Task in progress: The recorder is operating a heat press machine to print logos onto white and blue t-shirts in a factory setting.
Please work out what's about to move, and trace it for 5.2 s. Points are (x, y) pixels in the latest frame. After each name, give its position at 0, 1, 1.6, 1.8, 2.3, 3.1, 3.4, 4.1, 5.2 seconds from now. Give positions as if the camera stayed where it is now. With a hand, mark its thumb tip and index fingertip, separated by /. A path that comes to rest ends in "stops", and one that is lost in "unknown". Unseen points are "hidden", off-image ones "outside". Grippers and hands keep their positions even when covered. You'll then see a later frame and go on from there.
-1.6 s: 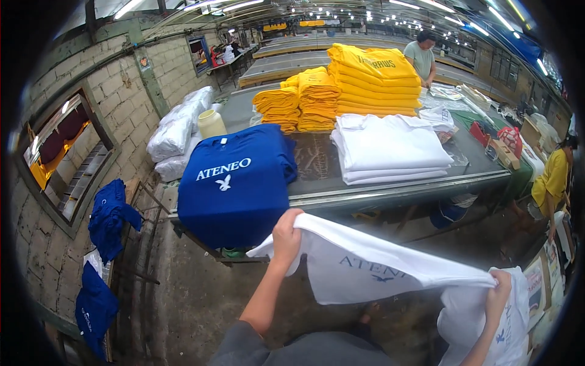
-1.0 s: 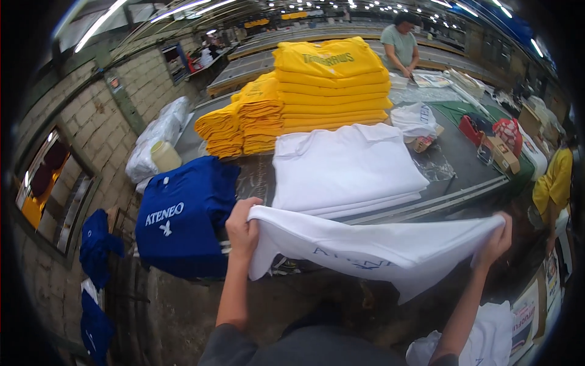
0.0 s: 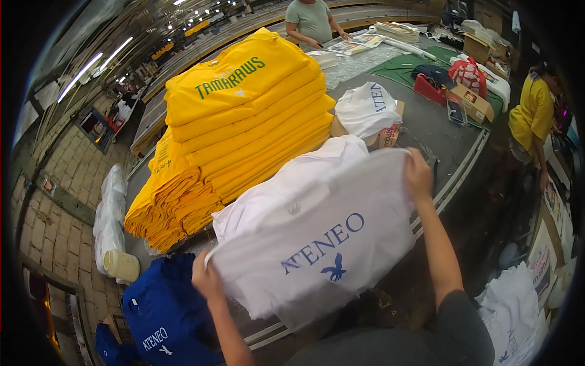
white ATENEO t-shirt: (324, 247) (339, 239) (379, 269) (379, 269) (379, 269) hidden hidden hidden hidden
white ATENEO t-shirt: (508, 325) (508, 325) (508, 325) (508, 325) (499, 337) hidden hidden hidden hidden
left hand: (206, 260)/(205, 250) (239, 220)/(234, 212) (448, 258)/(459, 245) (502, 311)/(514, 303) (513, 300)/(518, 295) unknown
right hand: (411, 155)/(409, 150) (338, 184)/(339, 166) outside/(415, 361) outside outside unknown

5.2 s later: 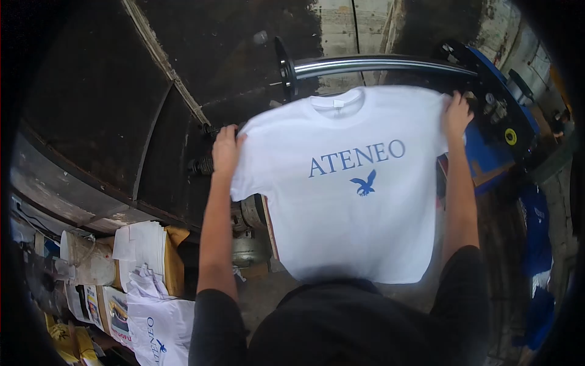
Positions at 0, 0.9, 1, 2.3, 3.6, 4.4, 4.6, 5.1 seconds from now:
white ATENEO t-shirt: (352, 188) (343, 201) (344, 200) (336, 223) stops
blue heat press head: (498, 128) (498, 128) (498, 128) (485, 132) (411, 149) (359, 147) stops
left hand: (244, 137)/(236, 133) (282, 251)/(275, 251) (286, 247)/(278, 245) (302, 239)/(286, 227) (264, 319)/(264, 312) (282, 323)/(281, 322) (284, 316)/(282, 314) (397, 271)/(399, 266)
right hand: (452, 105)/(460, 97) (428, 216)/(432, 210) (431, 215)/(436, 208) (514, 170)/(517, 163) (466, 201)/(485, 182) (421, 207)/(451, 178) (418, 209)/(450, 178) (417, 292)/(431, 270)

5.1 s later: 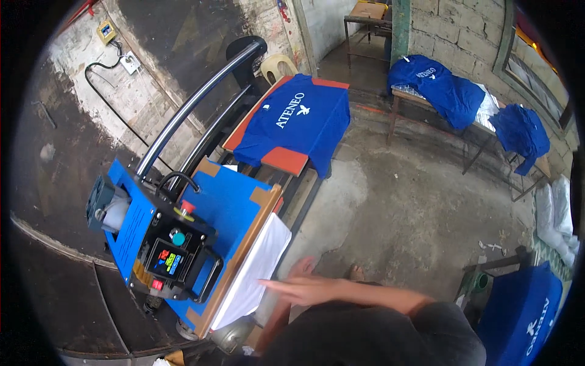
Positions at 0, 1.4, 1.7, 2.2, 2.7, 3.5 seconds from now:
blue ATENEO t-shirt: (300, 117) (383, 48) (498, 131) (553, 249) hidden (545, 315)
left hand: (308, 268)/(310, 260) (384, 140)/(386, 139) (428, 153)/(433, 154) (522, 195)/(524, 195) (557, 216)/(558, 217) (559, 269)/(557, 265)
right hand: (284, 296)/(260, 280) (405, 140)/(406, 117) (455, 208)/(463, 199) (502, 342)/(508, 343) unknown

